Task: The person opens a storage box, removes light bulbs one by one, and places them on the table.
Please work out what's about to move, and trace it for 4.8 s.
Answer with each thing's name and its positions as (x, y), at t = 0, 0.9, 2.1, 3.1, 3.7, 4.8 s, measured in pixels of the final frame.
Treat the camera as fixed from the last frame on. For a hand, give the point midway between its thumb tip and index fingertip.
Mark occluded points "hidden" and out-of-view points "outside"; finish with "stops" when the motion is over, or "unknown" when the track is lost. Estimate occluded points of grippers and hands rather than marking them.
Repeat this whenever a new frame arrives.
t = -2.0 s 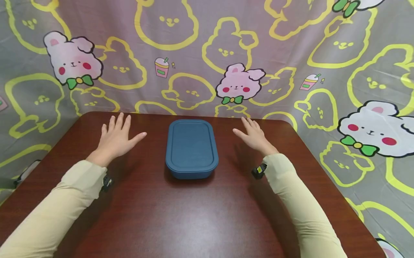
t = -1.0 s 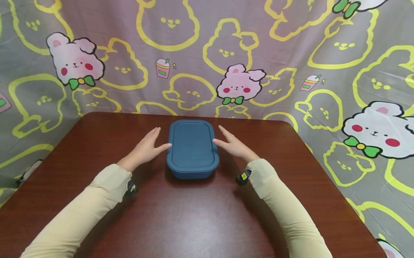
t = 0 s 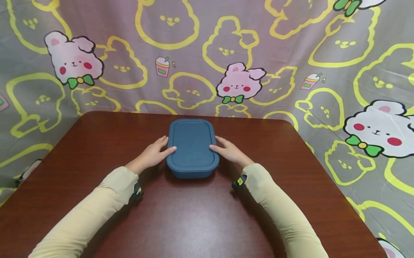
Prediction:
blue box lid: (192, 144) (194, 139) (146, 129) (123, 152) (126, 157) (126, 158)
right hand: (212, 140) (215, 135) (174, 127) (141, 157) (143, 160) (145, 156)

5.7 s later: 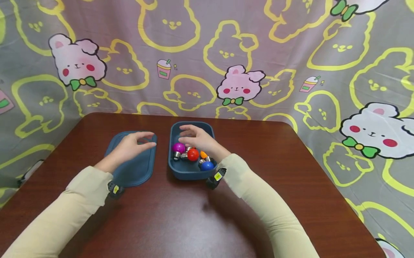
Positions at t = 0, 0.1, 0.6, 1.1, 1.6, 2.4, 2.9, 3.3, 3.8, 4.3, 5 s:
red light bulb: (192, 155) (192, 155) (192, 155) (190, 155) (191, 155) (198, 141) (219, 129) (233, 134) (234, 142) stops
left hand: (154, 139) (158, 141) (172, 155) (173, 156) unknown
right hand: (178, 134) (182, 136) (187, 147) (186, 154) (187, 154) (196, 139) (220, 127) (233, 131) (234, 140) stops

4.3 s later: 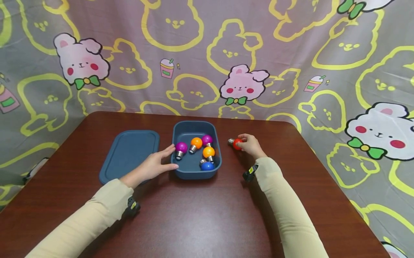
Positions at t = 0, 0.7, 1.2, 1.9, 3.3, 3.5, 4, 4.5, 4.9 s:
blue light bulb: (207, 166) (207, 166) (207, 166) (207, 166) (207, 166) (203, 166) (194, 166) (195, 165) (201, 159)
right hand: (237, 141) (237, 141) (238, 141) (241, 138) (200, 156) (196, 161) (192, 167) (192, 166) (197, 157)

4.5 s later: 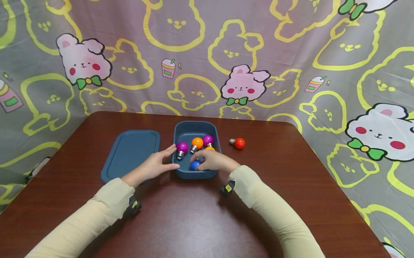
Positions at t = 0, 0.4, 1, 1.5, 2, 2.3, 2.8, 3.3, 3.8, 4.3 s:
blue light bulb: (196, 165) (202, 159) (225, 136) (248, 129) (257, 136) (255, 139) (251, 142) stops
right hand: (193, 166) (198, 157) (222, 135) (246, 127) (256, 134) (253, 139) stops

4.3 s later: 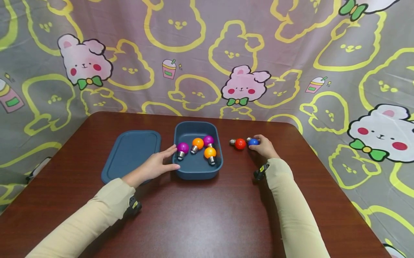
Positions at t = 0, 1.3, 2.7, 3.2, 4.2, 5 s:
orange light bulb: (210, 154) (210, 154) (210, 154) (208, 154) (204, 160) (222, 142)
right hand: (252, 142) (259, 134) (203, 148) (201, 150) (198, 159) (217, 138)

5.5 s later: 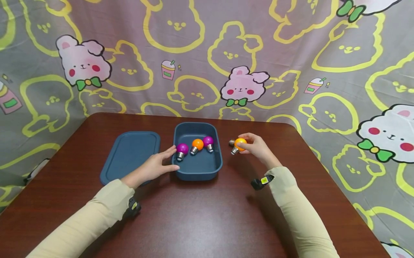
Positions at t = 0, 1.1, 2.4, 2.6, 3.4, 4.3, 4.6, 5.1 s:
orange light bulb: (240, 145) (243, 157) (240, 153) (240, 153) (234, 149) stops
right hand: (237, 142) (243, 154) (243, 153) (243, 152) (242, 152) (234, 148) stops

